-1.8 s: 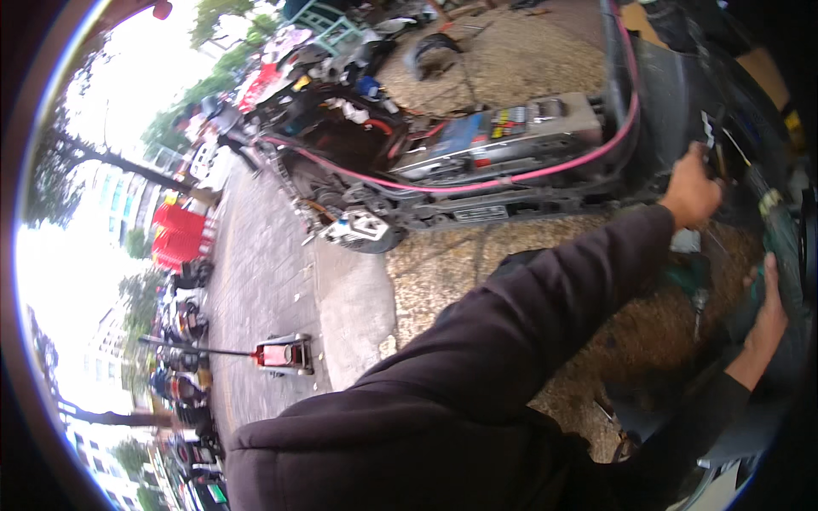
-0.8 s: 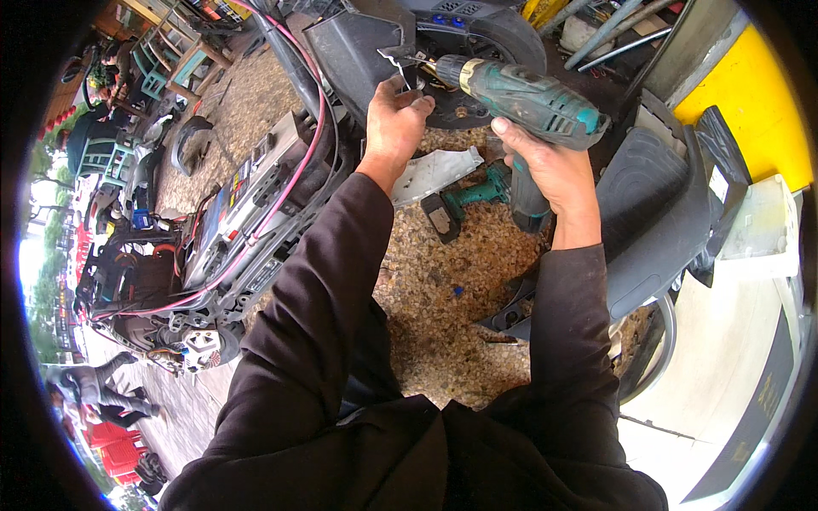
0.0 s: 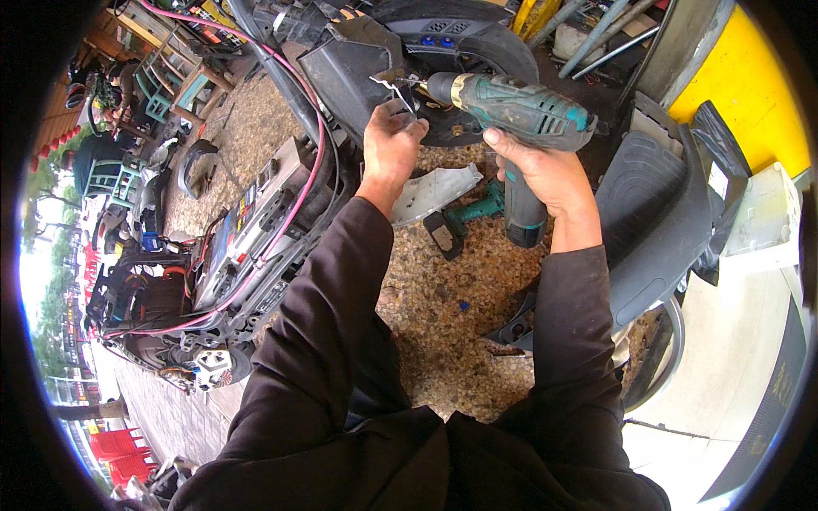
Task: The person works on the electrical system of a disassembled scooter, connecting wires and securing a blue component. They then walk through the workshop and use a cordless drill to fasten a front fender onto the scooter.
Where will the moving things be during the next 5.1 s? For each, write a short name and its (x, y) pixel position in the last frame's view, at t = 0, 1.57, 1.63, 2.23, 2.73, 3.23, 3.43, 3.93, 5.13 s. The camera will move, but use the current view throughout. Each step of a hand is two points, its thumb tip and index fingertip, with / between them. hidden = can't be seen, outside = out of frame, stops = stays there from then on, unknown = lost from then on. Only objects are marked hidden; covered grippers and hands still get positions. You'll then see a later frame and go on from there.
teal cordless drill: (520, 115) (591, 180) (592, 182) (529, 225) (531, 226) (527, 224) (526, 223) (538, 218) (554, 213)
pointed broken plastic fragment: (396, 89) (475, 165) (476, 166) (447, 226) (441, 223) (433, 223) (433, 222) (445, 218) (475, 241)
left hand: (421, 122)/(404, 104) (457, 141)/(452, 137) (462, 147)/(458, 143) (429, 209)/(429, 210) (421, 212)/(422, 211) (415, 216)/(413, 209) (415, 215)/(413, 206) (420, 211)/(418, 201) (460, 222)/(459, 224)
right hand: (486, 135)/(492, 129) (567, 199)/(570, 187) (571, 207)/(572, 191) (514, 254)/(514, 232) (513, 256)/(513, 232) (509, 256)/(508, 231) (509, 258)/(506, 234) (518, 249)/(518, 227) (540, 237)/(542, 217)

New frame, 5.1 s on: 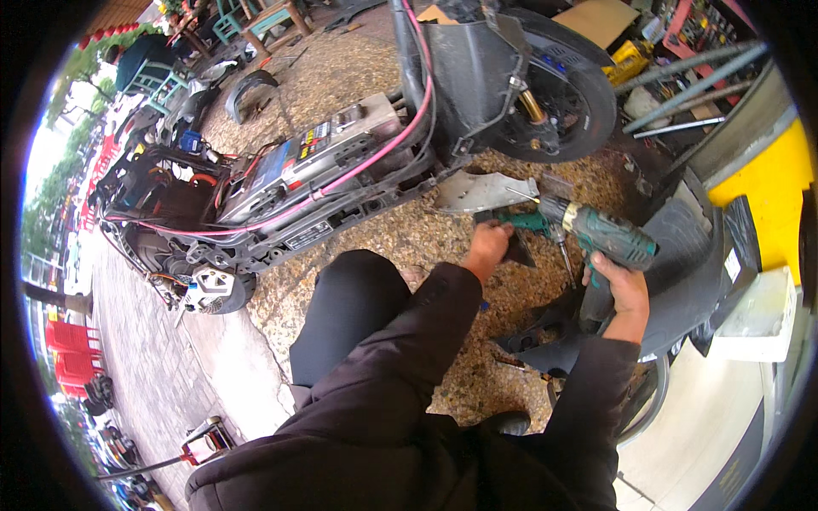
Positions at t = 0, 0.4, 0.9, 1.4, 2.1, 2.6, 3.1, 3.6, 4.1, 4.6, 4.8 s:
teal cordless drill: (607, 239) (593, 221) (569, 210) (540, 233) (535, 237) (541, 237) (572, 251) (559, 254) (556, 253) (549, 253) (548, 252)
pointed broken plastic fragment: (516, 248) (490, 310) stops
small black plastic tab: (463, 147) (463, 147) (465, 147) (462, 143) (461, 143) (463, 147) (477, 194) (472, 209) (471, 214) (461, 221) (459, 221)
left hand: (509, 226)/(505, 229) (488, 197)/(495, 198) (456, 155)/(460, 146) (453, 150)/(453, 145) (452, 149)/(452, 145) (455, 153)/(453, 150) (472, 197)/(468, 194) (471, 213)/(466, 208) (469, 219)/(466, 214) (464, 224)/(461, 219) (460, 224)/(460, 221)
right hand: (592, 256)/(595, 240) (574, 244)/(582, 225) (546, 230)/(553, 223) (511, 252)/(525, 235) (504, 254)/(515, 235) (509, 253)/(520, 236) (546, 272)/(554, 251) (539, 273)/(547, 252) (534, 275)/(542, 255) (530, 275)/(536, 254) (529, 273)/(536, 251)

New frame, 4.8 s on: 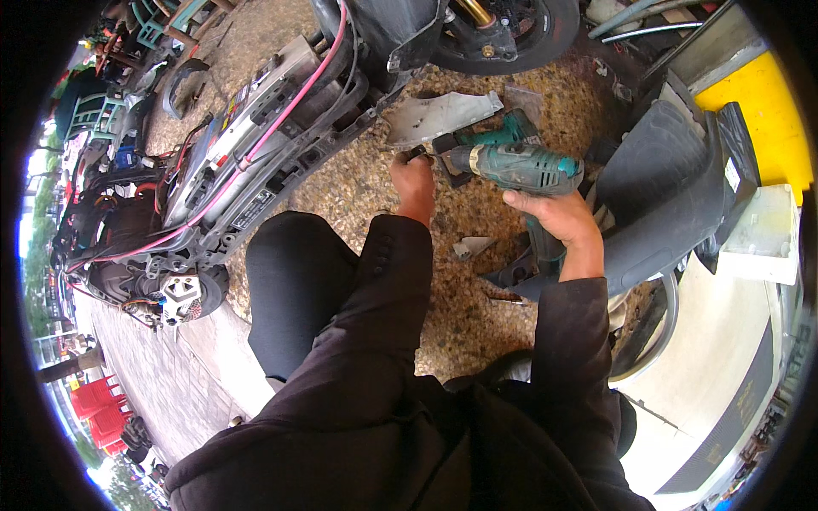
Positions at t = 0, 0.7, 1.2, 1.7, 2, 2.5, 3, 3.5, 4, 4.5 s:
teal cordless drill: (524, 169) (514, 176) (530, 185) (529, 188) (529, 188) (544, 197) (539, 190) (495, 188) (486, 195) (487, 194)
green impact wrench: (492, 134) (492, 134) (492, 134) (492, 134) (497, 134) (524, 145) (531, 144) stops
small black plastic tab: (415, 152) (401, 173) (437, 190) stops
left hand: (419, 155)/(419, 152) (404, 176)/(406, 180) (403, 181)/(408, 187) (371, 160)/(372, 158) (434, 153)/(423, 152) (484, 185)/(465, 169) (490, 123)/(482, 119) (421, 38)/(401, 32) (405, 44)/(394, 44) (408, 44)/(394, 42)
right hand: (505, 197)/(509, 170) (501, 202)/(506, 180) (523, 213)/(530, 192) (521, 214)/(528, 196) (521, 216)/(527, 195) (538, 225)/(544, 205) (533, 220)/(536, 194) (493, 219)/(503, 199) (486, 225)/(496, 203) (486, 222)/(496, 202)

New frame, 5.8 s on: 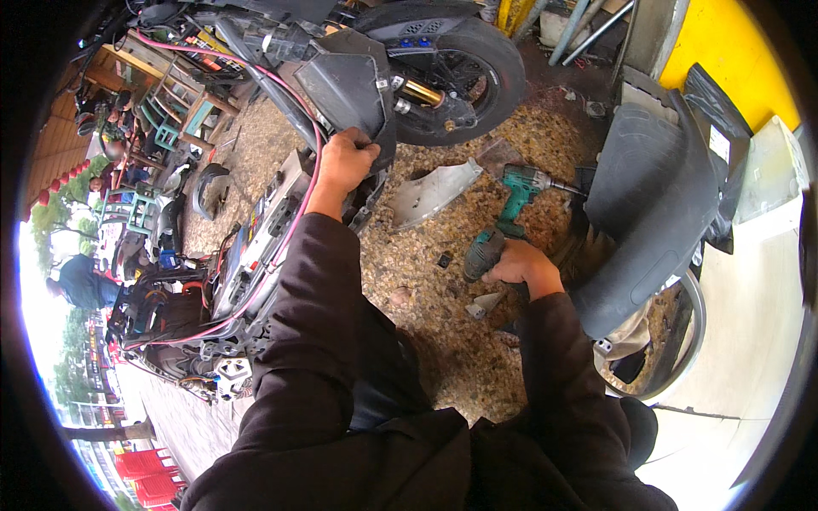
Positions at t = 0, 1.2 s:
left hand: (375, 149)/(367, 146) (355, 157)/(350, 157)

